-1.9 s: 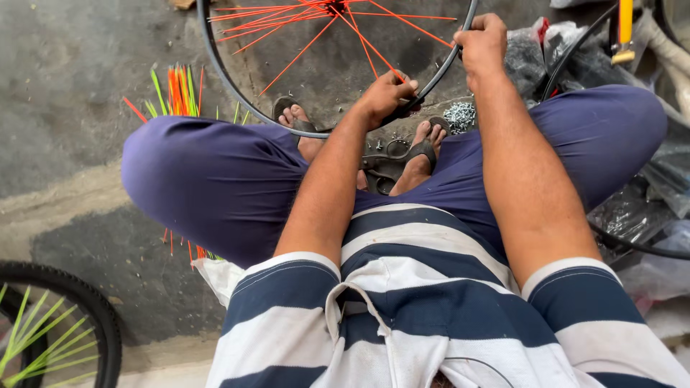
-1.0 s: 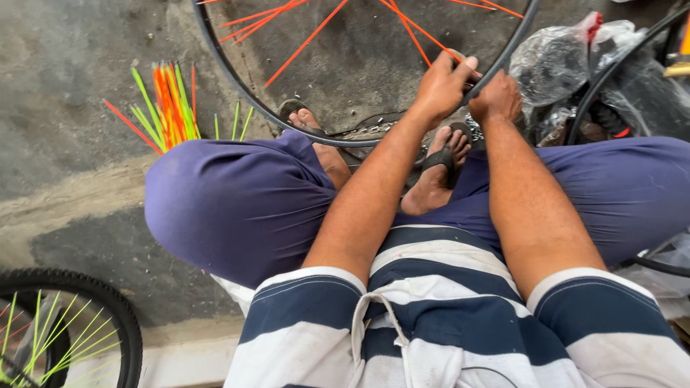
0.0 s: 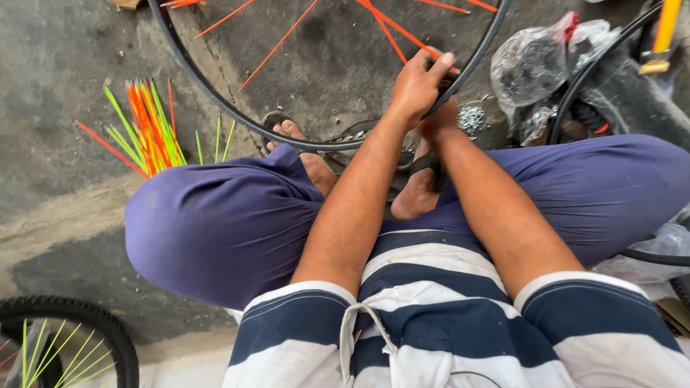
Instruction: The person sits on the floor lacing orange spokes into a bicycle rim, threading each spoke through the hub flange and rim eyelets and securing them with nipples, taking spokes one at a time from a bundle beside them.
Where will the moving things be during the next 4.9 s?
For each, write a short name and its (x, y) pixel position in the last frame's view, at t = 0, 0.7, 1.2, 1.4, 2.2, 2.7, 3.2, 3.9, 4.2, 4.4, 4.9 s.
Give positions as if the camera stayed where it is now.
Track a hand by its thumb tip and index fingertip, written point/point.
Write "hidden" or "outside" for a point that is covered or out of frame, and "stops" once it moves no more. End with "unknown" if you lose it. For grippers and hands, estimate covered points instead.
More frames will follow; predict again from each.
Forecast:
bicycle wheel with black rim and orange spokes: (332, 38) (342, 25) (333, 18) outside outside (326, 0) (327, 4) (329, 4) outside outside outside
small silver spoke nipple: hidden hidden hidden (495, 69) (486, 75) (475, 80) (459, 91) hidden hidden hidden hidden
left hand: (449, 56)/(448, 64) (457, 57)/(454, 65) (454, 56)/(450, 64) (448, 51)/(445, 58) (447, 45)/(445, 57) (448, 50)/(446, 62) (448, 53)/(446, 61) (446, 52)/(445, 62) (464, 59)/(461, 49) (457, 43)/(444, 47) (457, 44)/(456, 59)
right hand: (410, 108)/(416, 100) (471, 108)/(470, 103) (468, 80)/(473, 72) (503, 62)/(508, 51) (494, 68)/(490, 67) (480, 73)/(480, 71) (465, 81)/(464, 75) (458, 78)/(460, 72) (460, 73)/(462, 66) (448, 67)/(448, 62) (464, 57)/(459, 47)

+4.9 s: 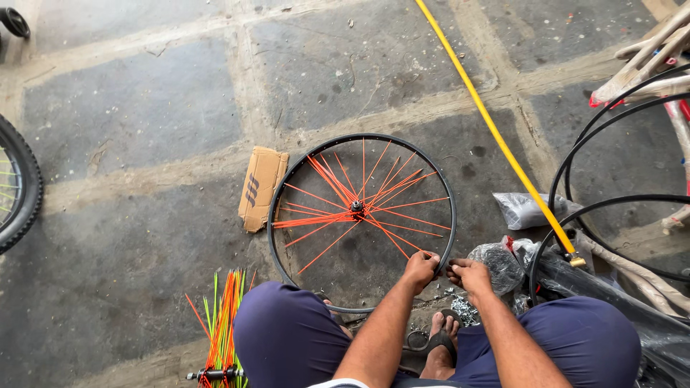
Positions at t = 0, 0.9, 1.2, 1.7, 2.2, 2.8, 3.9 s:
bicycle wheel with black rim and orange spokes: (361, 218) (360, 220) (360, 219) (359, 218) (360, 215) (369, 243) (370, 232)
left hand: (442, 252)/(445, 262) (440, 256)/(438, 267) (439, 256)/(436, 269) (402, 271)/(393, 258) (433, 257)/(425, 257) (444, 264)/(437, 266) (453, 270)/(440, 262)
right hand: (450, 262)/(446, 257) (442, 263)/(437, 262) (442, 264)/(436, 263) (443, 257)/(437, 251) (450, 261)/(449, 256) (459, 281)/(463, 275) (454, 278)/(459, 270)

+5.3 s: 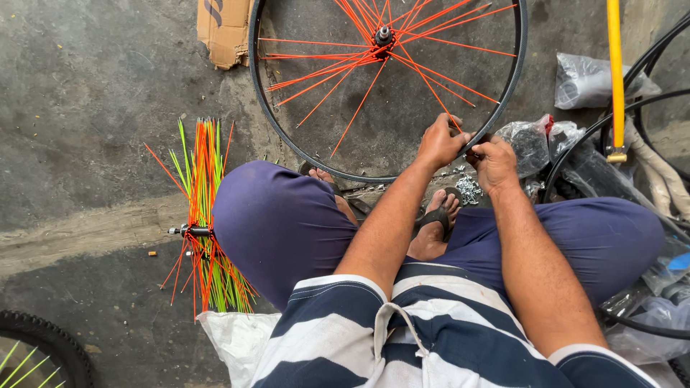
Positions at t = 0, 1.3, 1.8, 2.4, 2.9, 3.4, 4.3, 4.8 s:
bicycle wheel with black rim and orange spokes: (386, 54) (396, 53) (396, 55) (399, 53) (402, 62) (394, 81) (398, 90) (395, 92)
left hand: (471, 136)/(456, 122) (368, 66)/(366, 63) (386, 81)/(358, 61) (381, 113)/(381, 75) (444, 138)/(442, 144) (474, 124)/(468, 130) (481, 126)/(475, 137) (478, 128)/(472, 139)
right hand: (479, 147)/(474, 136) (488, 114)/(484, 126) (486, 119)/(484, 128) (484, 114)/(482, 124) (500, 106)/(497, 114) (513, 140)/(515, 134) (487, 148)/(489, 143) (478, 146)/(480, 144)

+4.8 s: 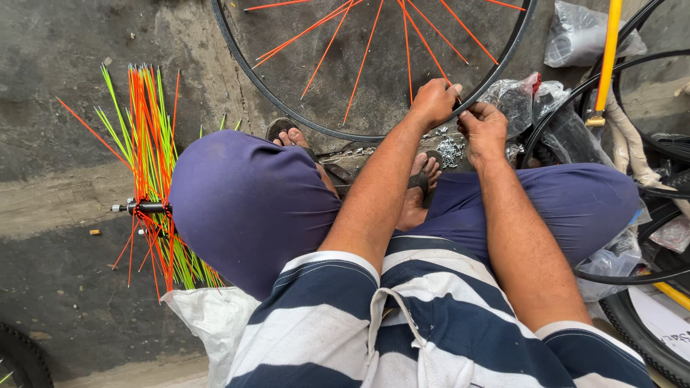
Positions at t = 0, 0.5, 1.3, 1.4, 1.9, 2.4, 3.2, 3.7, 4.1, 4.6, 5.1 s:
bicycle wheel with black rim and orange spokes: (373, 38) (368, 13) outside outside outside outside (382, 23) (389, 37) (387, 34) outside outside
left hand: (462, 85)/(454, 97) (458, 94)/(449, 94) (453, 93)/(438, 100) (456, 94)/(447, 97) (455, 93)/(443, 95) (455, 94)/(438, 100) (456, 94)/(451, 92) (461, 94)/(451, 93) (459, 94)/(450, 93) (459, 100)/(447, 86) (458, 99)/(451, 78)
right hand: (460, 107)/(463, 104) (455, 112)/(457, 104) (460, 100)/(461, 96) (454, 103)/(454, 96) (452, 105)/(451, 97) (453, 104)/(452, 93) (463, 117)/(466, 110) (460, 115)/(476, 111) (457, 115)/(475, 110) (454, 115)/(465, 99) (494, 85)/(470, 95)

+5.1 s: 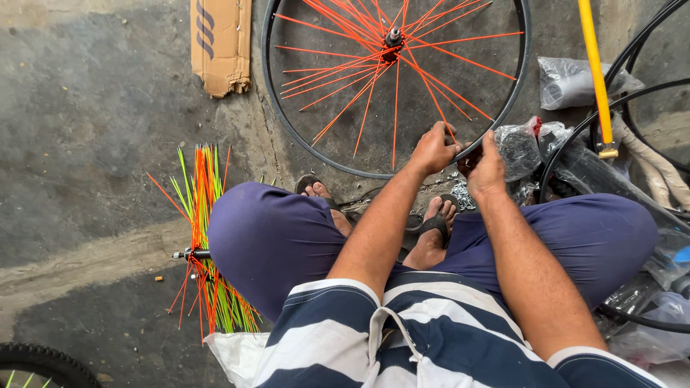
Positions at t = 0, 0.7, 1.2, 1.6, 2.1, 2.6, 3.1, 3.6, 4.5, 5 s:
left hand: (462, 147)/(454, 130) (462, 147)/(445, 130) (458, 149)/(441, 138) (448, 123)/(422, 116) (450, 107)/(436, 73) (388, 81)/(387, 73) (395, 85)/(389, 91) (378, 85)/(377, 74) (434, 93)/(421, 83) (367, 71)/(368, 71)
right hand: (493, 131)/(473, 143) (486, 130)/(466, 148) (484, 130)/(466, 148) (481, 131)/(463, 149) (479, 131)/(463, 148) (468, 130)/(463, 143) stops

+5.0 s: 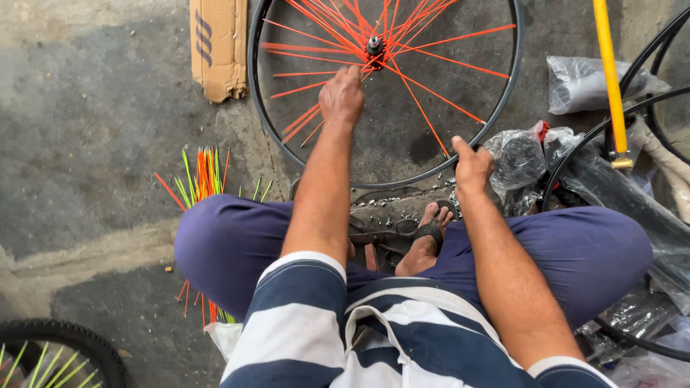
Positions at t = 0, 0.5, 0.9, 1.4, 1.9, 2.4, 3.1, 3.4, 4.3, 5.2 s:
bicycle wheel with black rim and orange spokes: (382, 60) (366, 107) (367, 108) (364, 104) (365, 103) (363, 107) (362, 106) (364, 104) stops
left hand: (355, 77)/(356, 76) (362, 133)/(362, 137) (359, 105)/(367, 115) (324, 92)/(329, 85) (389, 158)/(384, 168) (368, 143)/(352, 141) (406, 138)/(417, 136) (420, 156)/(421, 160) (466, 153)/(468, 156) (469, 148)/(469, 155)
right hand: (458, 138)/(460, 144) (471, 132)/(475, 142) (473, 130)/(471, 141) (473, 126)/(468, 140) (467, 128)/(465, 144) (462, 138)/(466, 152) (440, 158)/(469, 151) (451, 148)/(469, 149) (511, 162)/(515, 161) (490, 170)/(490, 164)

